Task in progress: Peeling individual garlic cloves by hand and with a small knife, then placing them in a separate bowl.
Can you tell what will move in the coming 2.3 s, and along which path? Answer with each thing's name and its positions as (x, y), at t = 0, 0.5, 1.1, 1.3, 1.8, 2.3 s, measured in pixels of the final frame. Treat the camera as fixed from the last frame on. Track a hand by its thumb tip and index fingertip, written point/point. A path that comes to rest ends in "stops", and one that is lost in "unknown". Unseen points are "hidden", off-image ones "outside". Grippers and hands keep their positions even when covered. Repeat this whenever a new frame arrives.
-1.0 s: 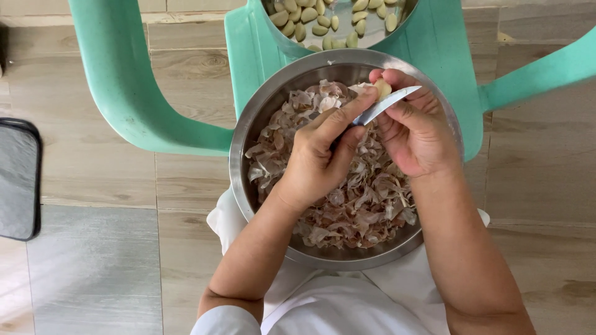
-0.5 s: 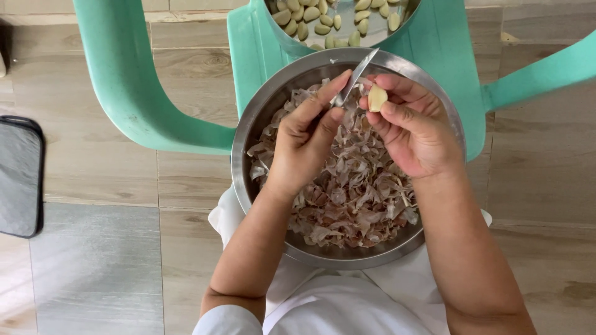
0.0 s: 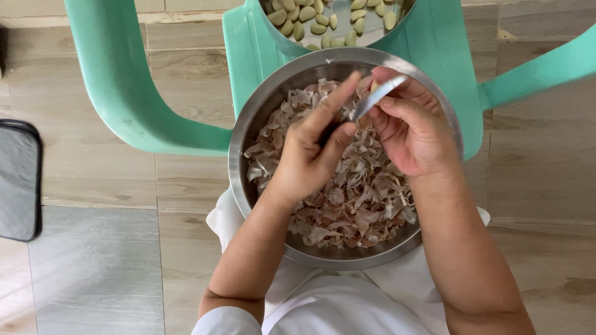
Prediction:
small paring knife: (366, 104) (373, 107) (364, 102) (366, 105) (368, 110) (354, 92)
left hand: (355, 129)/(350, 81) (358, 126)/(364, 90) (348, 128)/(359, 94) (353, 131)/(364, 96) (357, 128)/(367, 96) (343, 119)/(346, 73)

